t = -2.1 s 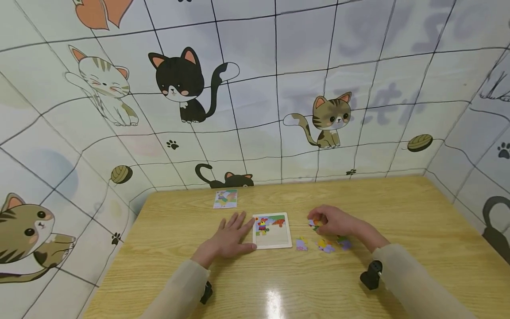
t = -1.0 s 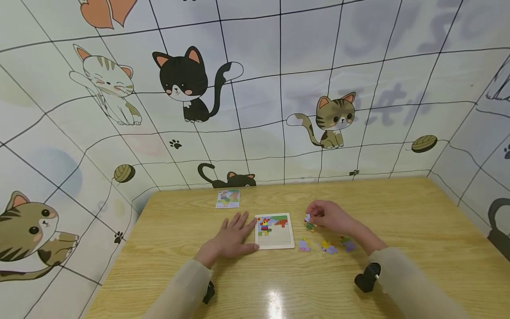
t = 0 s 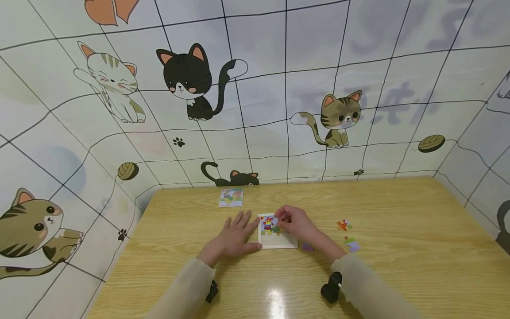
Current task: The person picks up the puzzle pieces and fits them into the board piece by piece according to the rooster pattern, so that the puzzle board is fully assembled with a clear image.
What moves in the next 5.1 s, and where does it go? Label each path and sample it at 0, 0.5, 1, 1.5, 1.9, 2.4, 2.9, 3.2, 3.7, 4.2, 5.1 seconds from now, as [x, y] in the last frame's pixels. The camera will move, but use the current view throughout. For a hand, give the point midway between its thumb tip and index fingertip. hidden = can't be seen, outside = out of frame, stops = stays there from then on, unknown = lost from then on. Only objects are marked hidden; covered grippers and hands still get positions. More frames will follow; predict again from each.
right hand: [280, 222] [279, 225] [279, 226] [279, 228] [279, 228] [279, 228] [295, 216] [324, 213] [347, 219] [345, 223] [346, 225]

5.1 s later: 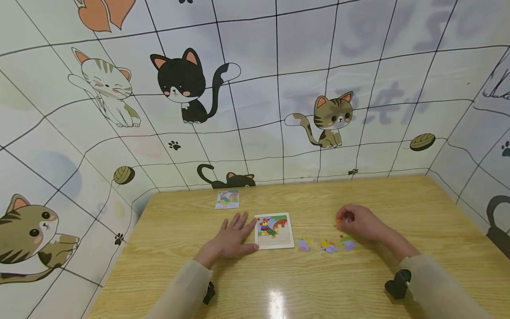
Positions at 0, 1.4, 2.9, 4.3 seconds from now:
orange puzzle piece: [340, 222] [286, 224] [280, 228] [281, 228]
right hand: [341, 224] [290, 221] [282, 228] [310, 241]

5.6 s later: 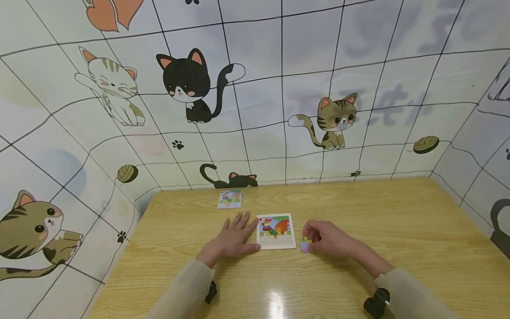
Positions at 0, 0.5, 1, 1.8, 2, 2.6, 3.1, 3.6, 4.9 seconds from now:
lavender and pink puzzle piece: [306, 245] [303, 244] [285, 238] [266, 238] stops
right hand: [310, 244] [306, 240] [289, 234] [270, 235] [269, 236] [267, 237] [267, 238] [268, 239] [332, 242]

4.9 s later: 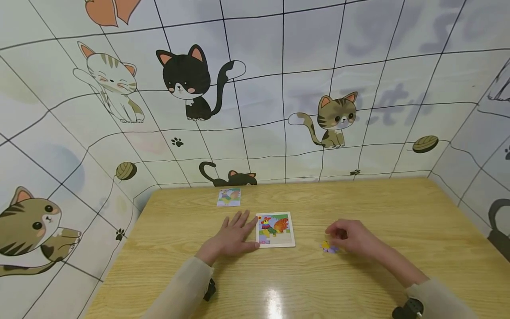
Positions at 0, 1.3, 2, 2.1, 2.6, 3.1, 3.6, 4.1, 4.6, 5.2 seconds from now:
yellow and lavender puzzle piece: [329, 247] [328, 247] [319, 239] [315, 238] [293, 233] [277, 236] [273, 237] stops
right hand: [331, 240] [329, 248] [321, 238] [317, 236] [295, 231] [279, 233] [276, 237] stops

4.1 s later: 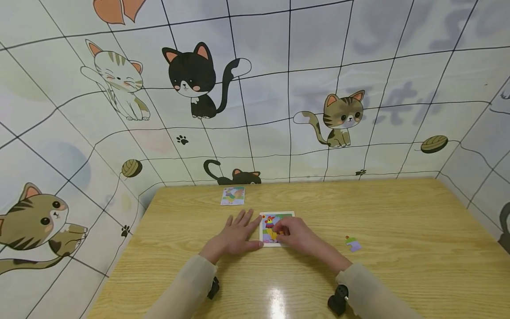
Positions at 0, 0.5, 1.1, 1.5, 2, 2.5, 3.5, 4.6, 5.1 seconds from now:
green and lavender puzzle piece: [353, 244] [353, 244] [353, 244] [353, 244] [353, 244] [353, 244] [352, 244] [307, 232] [291, 236]
right hand: [278, 237] [279, 237] [279, 238] [284, 236] [336, 231] [357, 242] [352, 243] [310, 227] [293, 231]

